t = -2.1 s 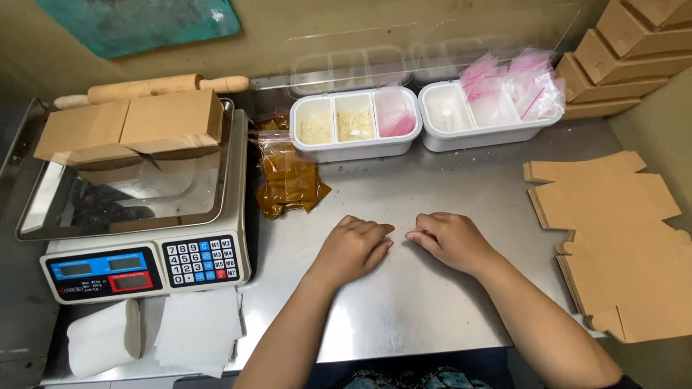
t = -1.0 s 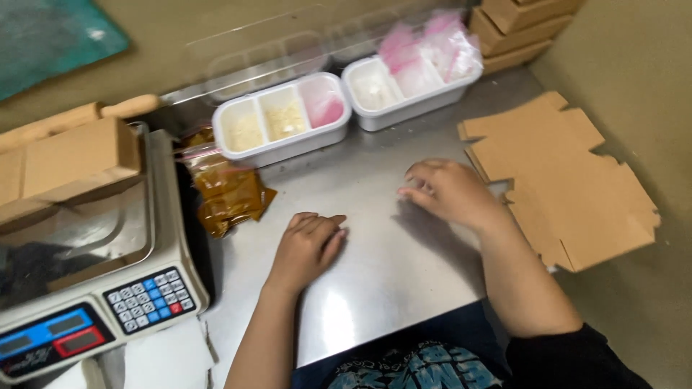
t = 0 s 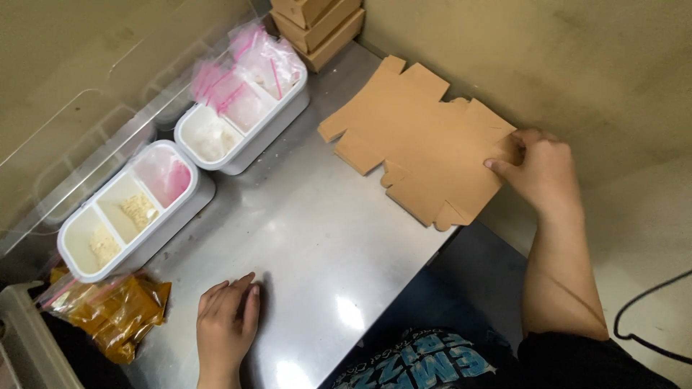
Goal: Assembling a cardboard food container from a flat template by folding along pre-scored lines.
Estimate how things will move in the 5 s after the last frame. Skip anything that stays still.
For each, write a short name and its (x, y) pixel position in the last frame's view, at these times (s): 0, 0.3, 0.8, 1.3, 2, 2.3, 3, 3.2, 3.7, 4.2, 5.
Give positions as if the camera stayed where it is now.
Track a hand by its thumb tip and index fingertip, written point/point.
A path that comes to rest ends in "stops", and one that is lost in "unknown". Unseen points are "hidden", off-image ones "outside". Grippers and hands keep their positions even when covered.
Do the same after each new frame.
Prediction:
brown cardboard box template: (422, 143) (419, 143) (421, 144) (430, 144) (397, 134) (266, 262) (273, 274) (268, 280) (271, 279) (270, 274) (265, 283)
left hand: (252, 291)/(253, 282) (249, 291)/(249, 280) (251, 294)/(250, 287) (243, 304)/(244, 293) (228, 323)/(227, 311) (178, 330)/(169, 298) (220, 326)/(182, 307) (237, 361)/(200, 325) (301, 377)/(283, 355) (280, 367)/(280, 359) (275, 375)/(274, 382)
right hand: (490, 165)/(513, 143) (496, 169)/(519, 158) (504, 164)/(528, 141) (535, 128)/(559, 119) (418, 150)/(428, 132) (274, 365)/(245, 357) (328, 350)/(312, 334) (333, 346)/(312, 325) (334, 351)/(307, 332) (349, 309)/(345, 309) (328, 324)/(331, 326)

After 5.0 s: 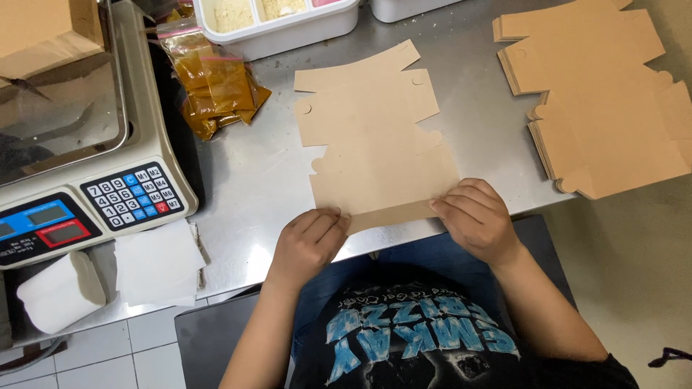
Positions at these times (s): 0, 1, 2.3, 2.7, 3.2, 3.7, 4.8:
brown cardboard box template: (373, 140) (365, 140) (362, 127) (362, 125) (364, 129) stops
left hand: (351, 220)/(345, 225) (318, 203)/(318, 180) (351, 205)/(353, 194) (348, 205)/(353, 190) (338, 205)/(348, 188) stops
right hand: (430, 204)/(429, 207) (417, 181)/(415, 155) (377, 201)/(375, 193) (356, 200)/(366, 185) (359, 202)/(377, 178) (360, 200)/(373, 159) (407, 189)/(420, 141)

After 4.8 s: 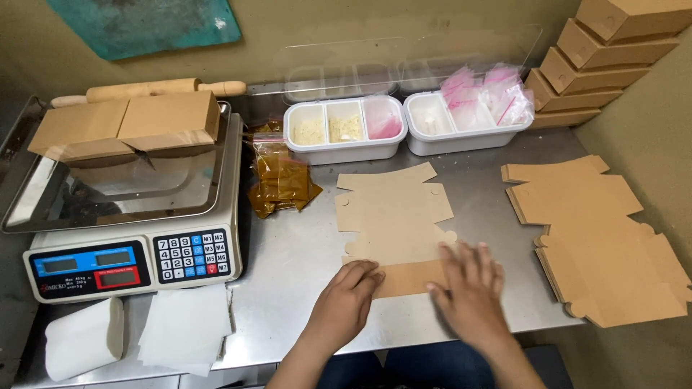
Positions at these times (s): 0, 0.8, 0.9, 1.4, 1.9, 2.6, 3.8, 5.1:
brown cardboard box template: (396, 228) (397, 228) (396, 229) (396, 229) (398, 230) (396, 246) (393, 230) (392, 233)
left hand: (372, 288)/(381, 274) (371, 289)/(381, 275) (371, 288)/(381, 274) (374, 288)/(381, 275) (387, 303)/(377, 273) (371, 310)/(372, 305) (370, 263)/(352, 232) (363, 272)/(368, 242)
right hand: (430, 284)/(444, 244) (447, 282)/(466, 245) (440, 280)/(460, 241) (414, 282)/(422, 240) (435, 299)/(437, 262) (452, 302)/(445, 292) (432, 248)/(443, 205) (430, 257)/(439, 221)

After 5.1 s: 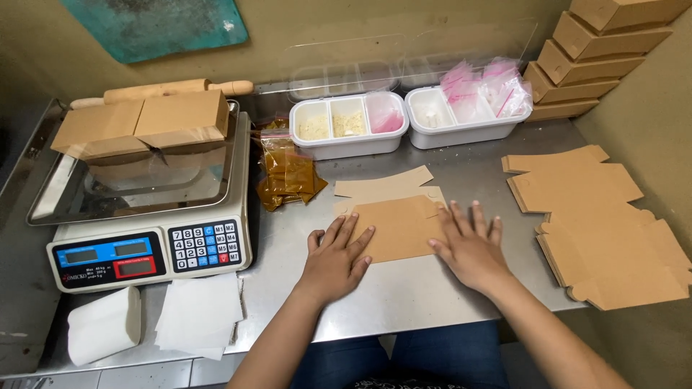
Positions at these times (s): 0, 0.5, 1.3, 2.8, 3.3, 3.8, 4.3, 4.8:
left hand: (368, 258)/(372, 231) (369, 258)/(372, 230) (372, 259)/(374, 231) (369, 257)/(373, 231) (369, 257)/(373, 230) (377, 261)/(352, 207) (377, 254)/(348, 194) (361, 282)/(372, 275)
right hand: (432, 244)/(441, 211) (376, 247)/(374, 219) (390, 244)/(391, 215) (397, 249)/(398, 219) (440, 240)/(447, 209) (421, 259)/(426, 197) (424, 248)/(425, 173) (451, 272)/(443, 270)

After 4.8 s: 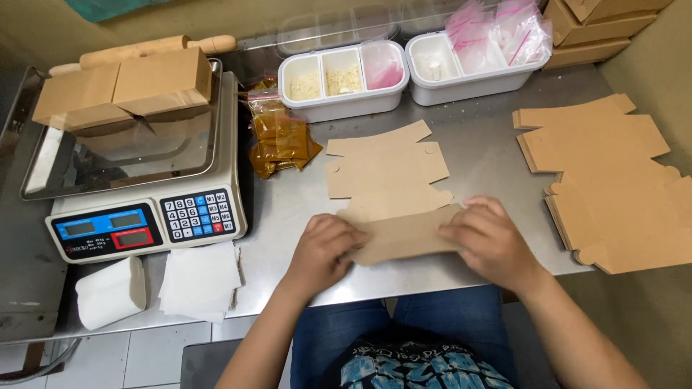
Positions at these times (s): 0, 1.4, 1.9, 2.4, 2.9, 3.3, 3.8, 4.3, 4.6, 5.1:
brown cardboard box template: (394, 198) (398, 195) (399, 194) (402, 196) (406, 219) stops
left hand: (355, 249)/(366, 242) (373, 155)/(341, 122) (354, 140)/(350, 133) (361, 163)/(360, 160) (376, 238)/(394, 206) (393, 249)/(399, 207) (407, 243)/(397, 199) (380, 235)/(361, 200) (372, 234)/(362, 200) (381, 235)/(363, 201)
right hand: (450, 238)/(441, 236) (364, 254)/(384, 203) (365, 254)/(383, 203) (366, 255)/(382, 203) (376, 265)/(393, 231) (416, 298)/(406, 249) (409, 216)/(411, 193) (382, 225)/(379, 193) (347, 221)/(358, 190) (368, 208)/(384, 178)

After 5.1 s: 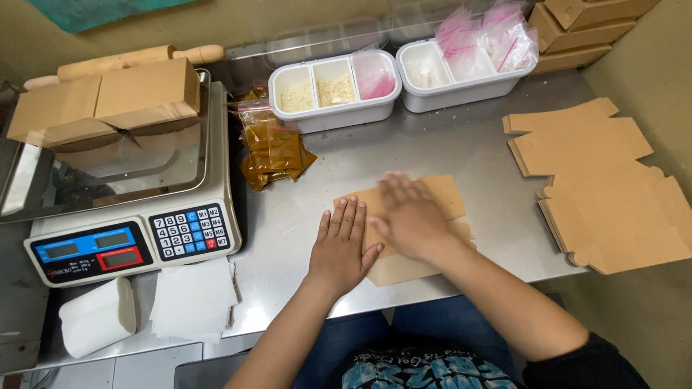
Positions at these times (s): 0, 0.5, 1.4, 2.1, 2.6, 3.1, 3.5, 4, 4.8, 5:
right hand: (368, 218)/(382, 186) (400, 220)/(433, 185) (381, 218)/(409, 180) (378, 214)/(408, 178) (392, 223)/(417, 188) (352, 242)/(368, 196) (400, 213)/(433, 184) (386, 220)/(412, 188) (414, 211)/(444, 185) (371, 222)/(392, 182)

